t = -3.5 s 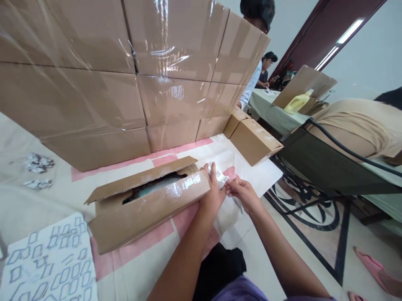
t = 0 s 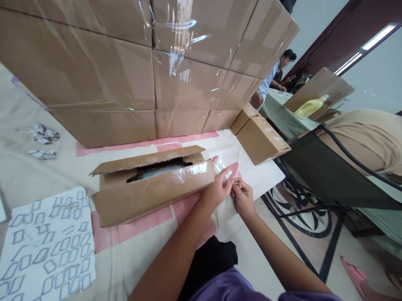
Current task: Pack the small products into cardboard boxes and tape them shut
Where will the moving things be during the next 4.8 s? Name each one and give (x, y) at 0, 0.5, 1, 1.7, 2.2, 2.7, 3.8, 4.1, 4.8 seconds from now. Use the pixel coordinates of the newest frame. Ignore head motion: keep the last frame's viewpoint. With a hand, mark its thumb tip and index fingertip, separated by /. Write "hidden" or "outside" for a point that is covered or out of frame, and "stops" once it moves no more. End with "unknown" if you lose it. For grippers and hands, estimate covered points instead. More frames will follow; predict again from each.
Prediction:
long cardboard box with teal product: (153, 186) (153, 186) (153, 186) (169, 177) (169, 175) (168, 172) (172, 169) (170, 170) (169, 170)
sheet of hand-drawn labels: (50, 247) (50, 247) (50, 247) (50, 247) (50, 247) (50, 247) (50, 247) (50, 247) (68, 242)
right hand: (231, 182)/(239, 194) (235, 185)/(238, 197) (228, 183)/(240, 163) (205, 171)/(189, 168) (207, 170)/(192, 167) (207, 170)/(191, 166) (204, 169)/(191, 165) stops

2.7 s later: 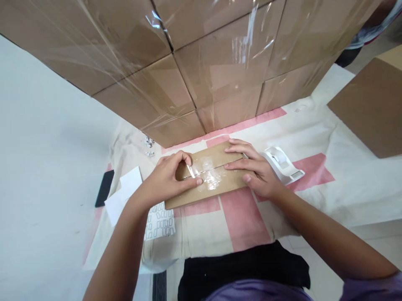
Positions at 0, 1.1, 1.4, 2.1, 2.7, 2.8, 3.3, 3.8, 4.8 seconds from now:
long cardboard box with teal product: (206, 174) (204, 175) (203, 176) (200, 176) (204, 174) (204, 174) (205, 179) (202, 165) (201, 165)
sheet of hand-drawn labels: (160, 222) (160, 222) (160, 222) (162, 207) (188, 214) stops
small white label: hidden hidden hidden (155, 194) (207, 211) (239, 211) (257, 153) (248, 160) (234, 169)
left hand: (201, 180)/(189, 167) (165, 184)/(152, 157) (163, 208)/(162, 197) (152, 193)/(152, 195) (195, 209)/(197, 210) (227, 211)/(230, 210) (180, 171)/(180, 165) (177, 161)/(181, 156) (176, 163)/(180, 158)
right hand: (242, 178)/(224, 171) (241, 176)/(225, 170) (240, 174)/(224, 170) (240, 175)/(223, 169) (240, 220)/(231, 197) (238, 213)/(233, 201) (257, 155)/(260, 159) (242, 173)/(236, 171) (243, 187)/(247, 191)

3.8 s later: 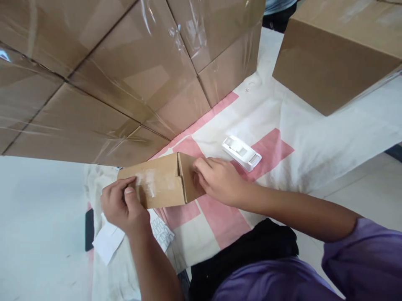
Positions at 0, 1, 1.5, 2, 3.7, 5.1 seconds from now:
long cardboard box with teal product: (162, 181) (159, 182) (156, 183) (154, 182) (165, 177) outside
sealed cardboard box: (339, 54) (339, 54) (339, 54) (339, 54) (266, 23) hidden
small white label: (201, 162) (196, 173) hidden hidden hidden hidden
left hand: (129, 188)/(136, 179) (127, 191)/(136, 182) (126, 194)/(136, 183) (138, 200)/(142, 190) (147, 194)/(147, 188) (152, 198)/(149, 194)
right hand: (204, 174)/(197, 174) (209, 188)/(212, 190) (195, 184)/(183, 157) (196, 209)/(181, 148) (255, 48)/(257, 32) (317, 39)/outside

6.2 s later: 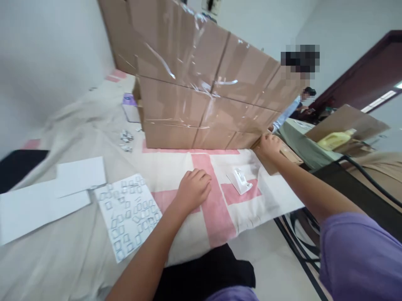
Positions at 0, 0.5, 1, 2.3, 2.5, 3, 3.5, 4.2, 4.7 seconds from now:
cardboard box with notched flaps: (138, 96) (138, 96) (136, 86) (210, 160) (211, 155) (223, 155) (223, 156) (225, 152) (218, 159)
purple tissue pack: (131, 107) (131, 107) (117, 100) (108, 243) (115, 218) (117, 213) (133, 151) (78, 181) (84, 205)
left hand: (208, 182)/(210, 183) (103, 114)/(102, 113) (108, 101)/(118, 104) (158, 223)/(184, 214) (89, 253)/(102, 210) (99, 230)/(123, 186) (120, 176)/(124, 125) (92, 198)/(49, 162) (106, 221)/(48, 185)
right hand: (258, 146)/(263, 137) (110, 107)/(111, 80) (121, 94)/(117, 88) (221, 181)/(217, 170) (220, 174)/(217, 164) (234, 181)/(231, 165) (237, 177)/(244, 169) (239, 170)/(240, 158) (194, 234)/(183, 231)

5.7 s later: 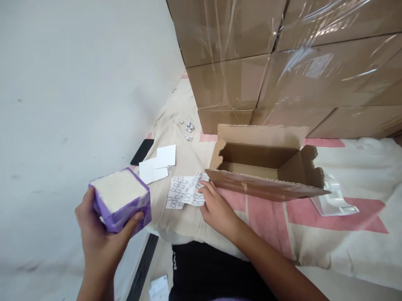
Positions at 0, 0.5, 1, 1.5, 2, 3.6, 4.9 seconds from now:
cardboard box with notched flaps: (264, 165) (264, 165) (288, 177) (290, 188) hidden (261, 176) (240, 176)
purple tissue pack: (121, 201) (148, 167) (277, 152) (280, 176) (281, 181) (258, 165) (258, 165)
sheet of hand-drawn labels: (187, 191) (203, 194) stops
white tape dispenser: (333, 199) (333, 199) (333, 199) (333, 199) (333, 199) (333, 199) (327, 188)
left hand: (139, 209)/(89, 185) (172, 185)/(116, 132) (282, 167)/(315, 148) (283, 183)/(312, 168) (295, 192)/(295, 167) (228, 177)/(235, 165) (278, 248)/(317, 232)
right hand: (206, 203)/(195, 195) outside/(374, 216) (365, 193)/(323, 178) (364, 180)/(344, 174) unknown

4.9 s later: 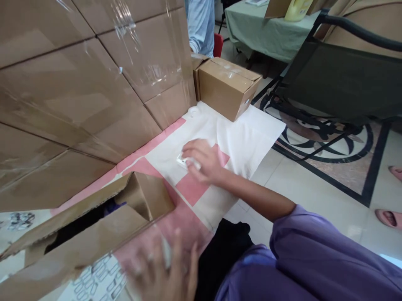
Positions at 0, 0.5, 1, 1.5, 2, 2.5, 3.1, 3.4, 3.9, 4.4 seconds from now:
cardboard box with notched flaps: (94, 230) (94, 230) (94, 230) (94, 230) (94, 230) (94, 230) (80, 246) (98, 222) (87, 225) (85, 223)
white tape dispenser: (188, 161) (183, 161) (181, 167) (184, 169) (182, 167) (183, 168) hidden hidden hidden (157, 197)
left hand: (192, 242)/(183, 217) (206, 172)/(195, 155) (209, 170)/(182, 155) (208, 170)/(182, 155) (208, 170)/(182, 155) (207, 170)/(183, 155) (48, 294)/outside (45, 273)/(50, 253) (56, 270)/(55, 251) (58, 273)/(52, 257)
right hand: (185, 164)/(181, 164) (195, 153)/(199, 161) (195, 161)/(200, 167) (205, 168)/(214, 176) (203, 169)/(214, 175) (205, 167)/(214, 172) (125, 190)/(129, 153) (121, 186)/(124, 183) (108, 177)/(119, 183) (99, 176)/(111, 180)

